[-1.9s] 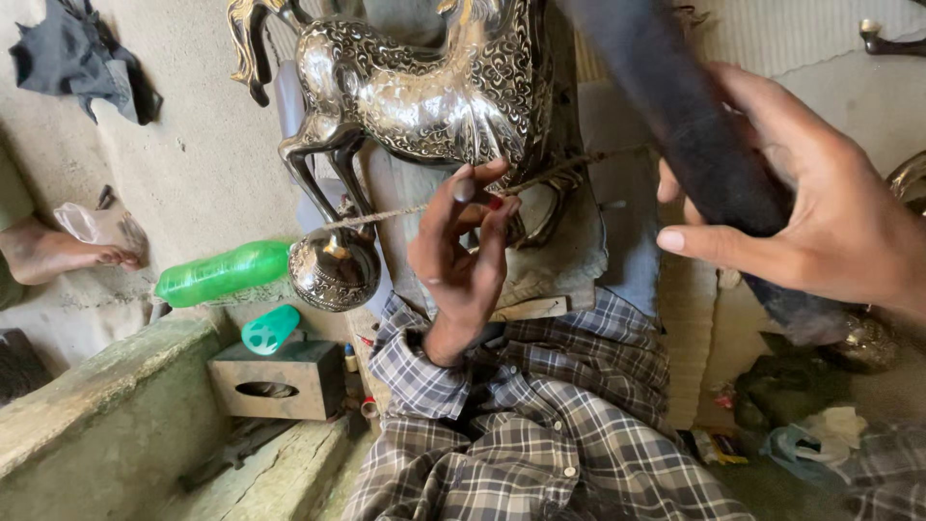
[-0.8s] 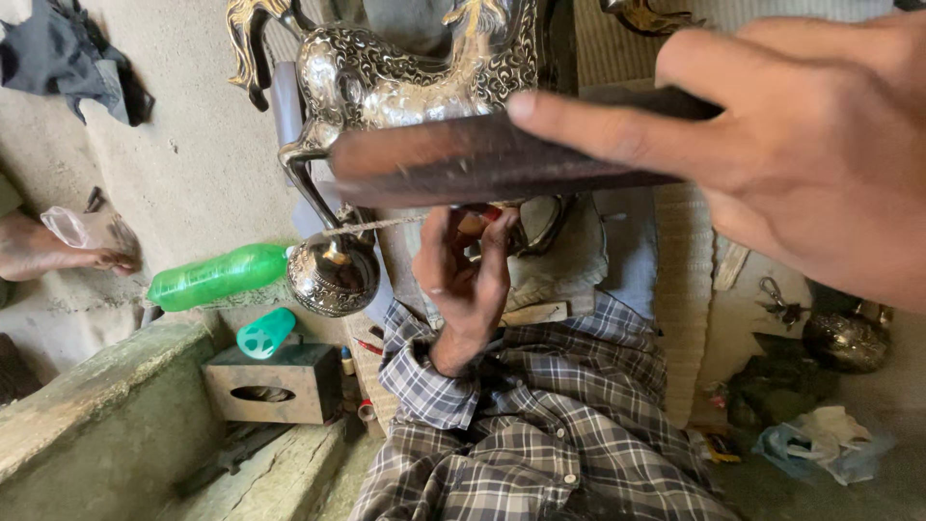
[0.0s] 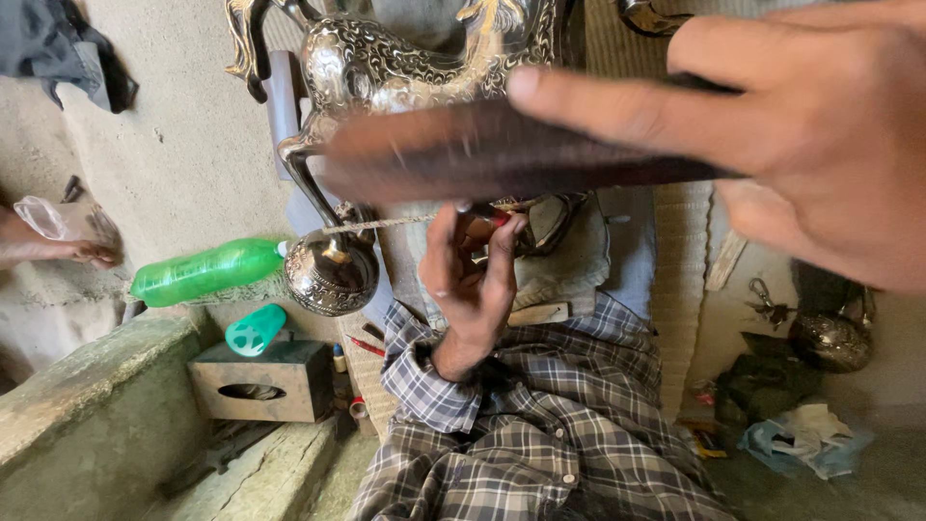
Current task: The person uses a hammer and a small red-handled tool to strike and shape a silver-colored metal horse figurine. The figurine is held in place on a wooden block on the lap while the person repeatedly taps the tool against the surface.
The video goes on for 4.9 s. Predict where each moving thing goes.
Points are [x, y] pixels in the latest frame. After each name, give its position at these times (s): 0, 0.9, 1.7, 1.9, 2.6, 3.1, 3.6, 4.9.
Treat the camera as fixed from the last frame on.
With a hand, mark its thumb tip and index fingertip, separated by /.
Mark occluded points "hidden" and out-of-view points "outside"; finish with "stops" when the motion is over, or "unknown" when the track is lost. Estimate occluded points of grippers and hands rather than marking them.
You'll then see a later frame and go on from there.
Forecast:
dark wooden mallet stick: [521, 149] [690, 154] [679, 160] [677, 135] [703, 29] outside outside outside
small red-handled chisel: [489, 216] [621, 209] [626, 207] [624, 193] [622, 105] outside hidden outside
left hand: [509, 223]/[468, 191] [630, 211]/[589, 187] [636, 207]/[604, 177] [634, 195]/[608, 162] [629, 110]/[608, 75] outside outside outside
right hand: [727, 137]/[569, 110] [867, 118]/[721, 120] [852, 142]/[729, 117] [854, 125]/[732, 94] outside outside outside outside

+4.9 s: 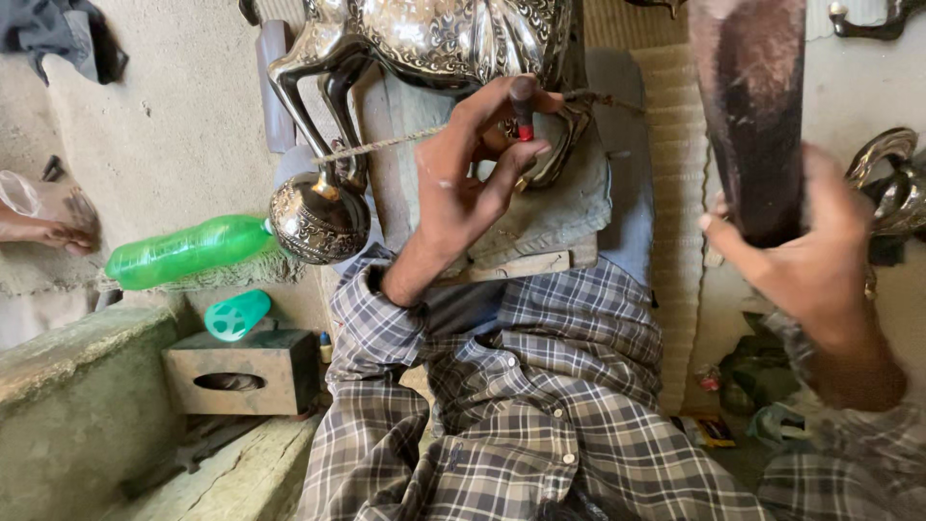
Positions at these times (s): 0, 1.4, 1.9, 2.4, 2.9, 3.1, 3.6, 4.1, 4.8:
dark wooden mallet stick: [755, 109] [687, 102] [695, 137] [719, 142] [671, 176] [679, 198] [683, 198] [667, 220] [679, 234]
small red-handled chisel: [524, 113] [543, 138] [556, 159] [569, 179] hidden hidden hidden hidden hidden
left hand: [537, 142]/[528, 83] [540, 147]/[550, 108] [541, 157]/[568, 135] [533, 189]/[555, 163] [543, 189]/[565, 176] [536, 190]/[564, 177] [536, 214]/[560, 201] [540, 231]/[558, 217] [539, 243]/[560, 225]
right hand: [706, 208]/[747, 159] [799, 140]/[773, 78] [819, 172]/[753, 117] [801, 201]/[748, 155] [798, 202]/[778, 138] [791, 213]/[761, 154] [790, 218]/[739, 173] [784, 241]/[771, 186] [762, 258]/[721, 214]

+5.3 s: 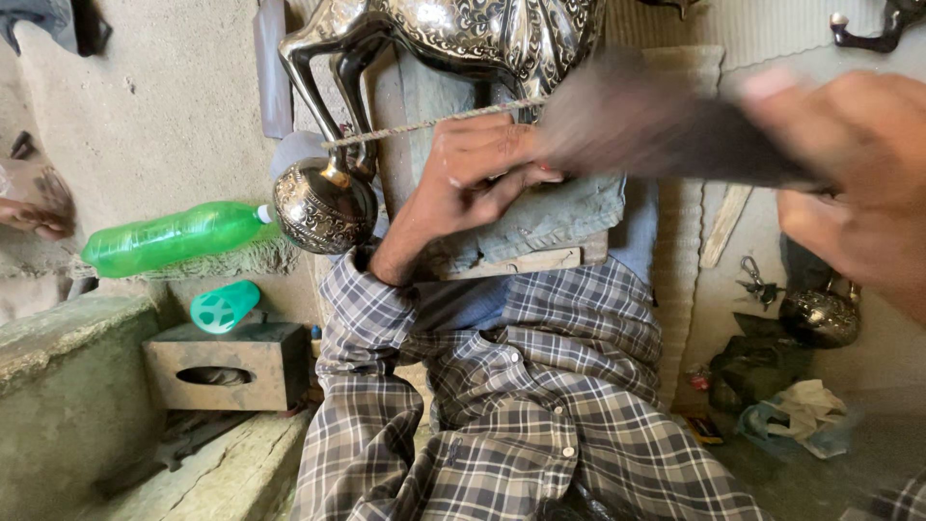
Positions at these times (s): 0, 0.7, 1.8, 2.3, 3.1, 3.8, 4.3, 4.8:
dark wooden mallet stick: [680, 133] [685, 151] [734, 116] [714, 122] [733, 141] [777, 125] [773, 136] [676, 172]
small red-handled chisel: hidden [542, 177] [567, 180] [573, 179] [574, 188] [576, 185] [571, 184] [552, 193]
left hand: [538, 171]/[557, 145] [536, 179]/[560, 161] [553, 201]/[566, 164] [553, 204]/[570, 168] [556, 202]/[577, 170] [557, 207]/[582, 174] [551, 208]/[575, 169] [545, 208]/[566, 174]
right hand: [759, 176]/[769, 80] [787, 186]/[752, 118] [771, 198]/[752, 121] [772, 192]/[789, 95] [782, 205]/[799, 128] [768, 199]/[752, 153] [750, 210]/[769, 132] [740, 205]/[748, 126]

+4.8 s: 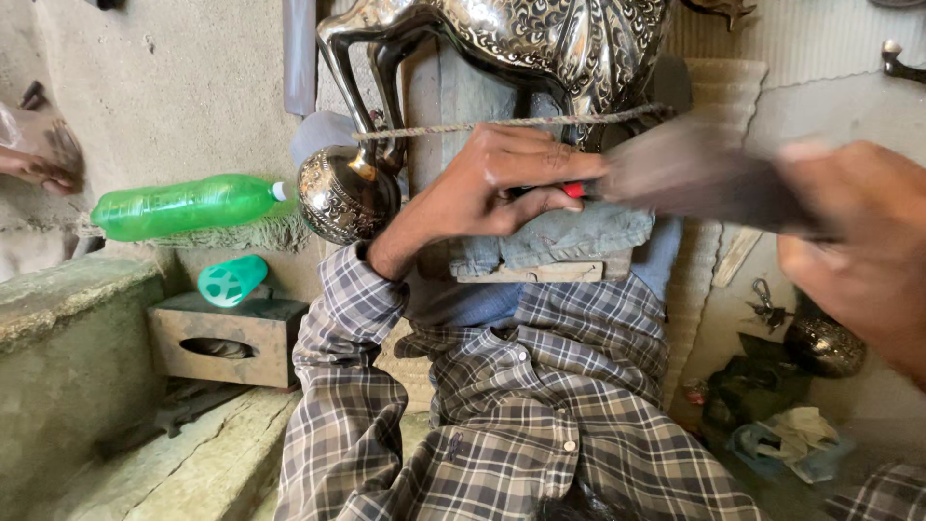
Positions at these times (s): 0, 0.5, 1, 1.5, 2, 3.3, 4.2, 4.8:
dark wooden mallet stick: [716, 181] [700, 174] [746, 158] [842, 138] [696, 195] [824, 232] [837, 300] [797, 270]
small red-handled chisel: [579, 190] [574, 189] [584, 188] [582, 194] [570, 205] [606, 210] [625, 242] [632, 236]
left hand: [569, 206]/[598, 170] [563, 209]/[599, 168] [561, 209]/[596, 174] [557, 215]/[595, 176] [557, 217]/[596, 184] [585, 232]/[631, 189] [597, 244]/[655, 231] [598, 232]/[662, 224]
right hand: [781, 223]/[812, 135] [767, 220]/[768, 147] [765, 217]/[784, 124] [761, 223]/[779, 135] [760, 229]/[766, 160] [701, 272]/[744, 240] [759, 284]/[846, 270] [762, 270]/[832, 238]

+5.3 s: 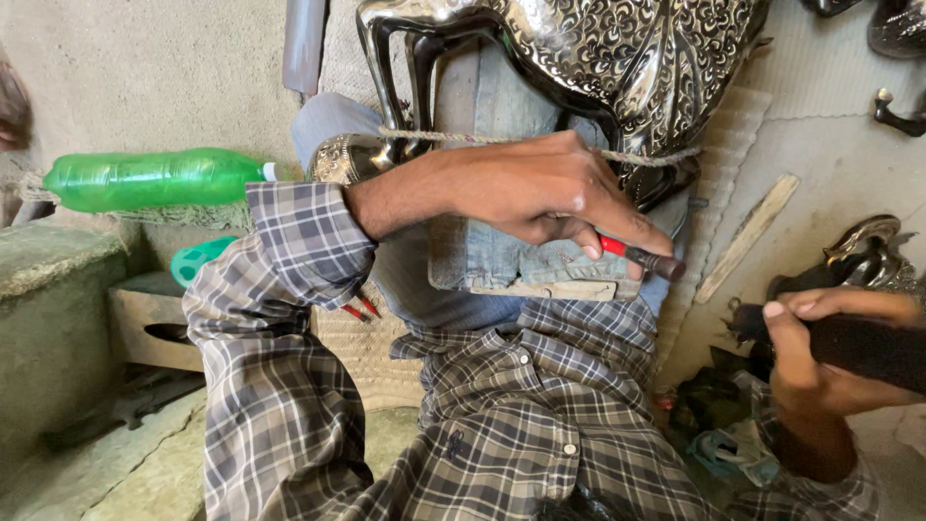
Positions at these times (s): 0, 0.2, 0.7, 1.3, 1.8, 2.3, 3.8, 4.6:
dark wooden mallet stick: [854, 344] [768, 282] [804, 188] [721, 110] [759, 150] [757, 178] [913, 287] [861, 163]
small red-handled chisel: [634, 255] [638, 234] outside outside outside hidden [651, 137] [637, 134]
engraved silver horse figurine: [586, 35] [586, 35] [586, 35] [584, 5] [649, 48] [646, 96] [613, 112] [613, 112]
left hand: [583, 230]/[663, 242] [612, 225]/[683, 225] outside outside outside [435, 114]/[460, 80] [655, 145]/[660, 106] [634, 154]/[650, 117]
right hand: [778, 306]/[833, 284] [737, 281]/[781, 266] [665, 242]/[731, 193] [639, 160]/[703, 91] [669, 188]/[739, 119] [644, 224]/[704, 177] [829, 263]/[838, 273] [821, 235]/[824, 211]

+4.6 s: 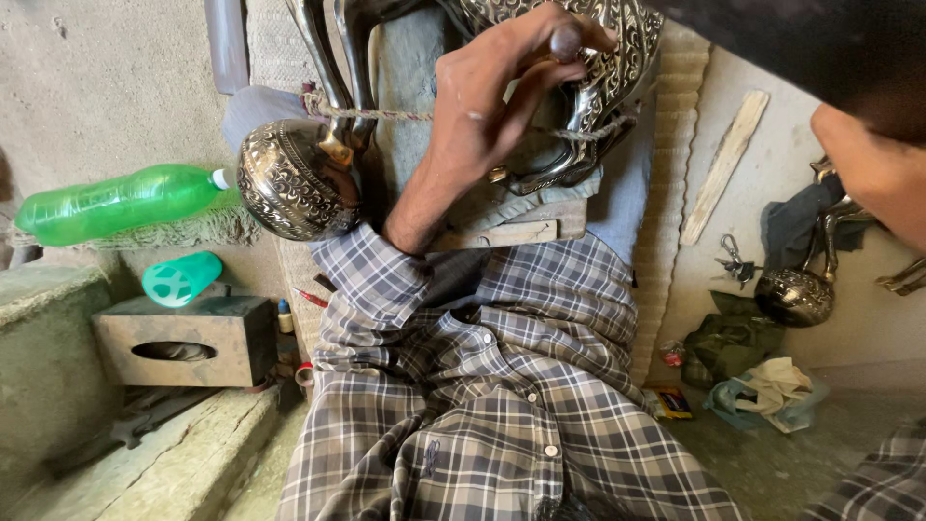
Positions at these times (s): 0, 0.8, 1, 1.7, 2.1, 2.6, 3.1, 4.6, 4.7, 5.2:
dark wooden mallet stick: [825, 43] [747, 31] [705, 36] [779, 21] [720, 36] [697, 47] [701, 58] [720, 51] [747, 42] [749, 41]
small red-handled chisel: [566, 45] [568, 50] [569, 47] [571, 39] [576, 63] hidden hidden hidden [564, 56] [579, 75]
left hand: [572, 71]/[569, 18] [562, 67]/[563, 37] [558, 66]/[563, 44] [573, 68]/[568, 22] [571, 82]/[575, 32] [578, 91]/[578, 40] [568, 88]/[569, 50] [567, 85]/[560, 24] [573, 87]/[566, 26] [579, 96]/[584, 48]
right hand: [799, 129]/[797, 104] [809, 118]/[793, 81] [810, 118]/[794, 81] [818, 108]/[796, 65] [823, 109]/[800, 63] [824, 110]/[799, 64] [825, 115]/[797, 64] [834, 115]/[801, 54] [831, 114]/[800, 50] [838, 111]/[800, 45]

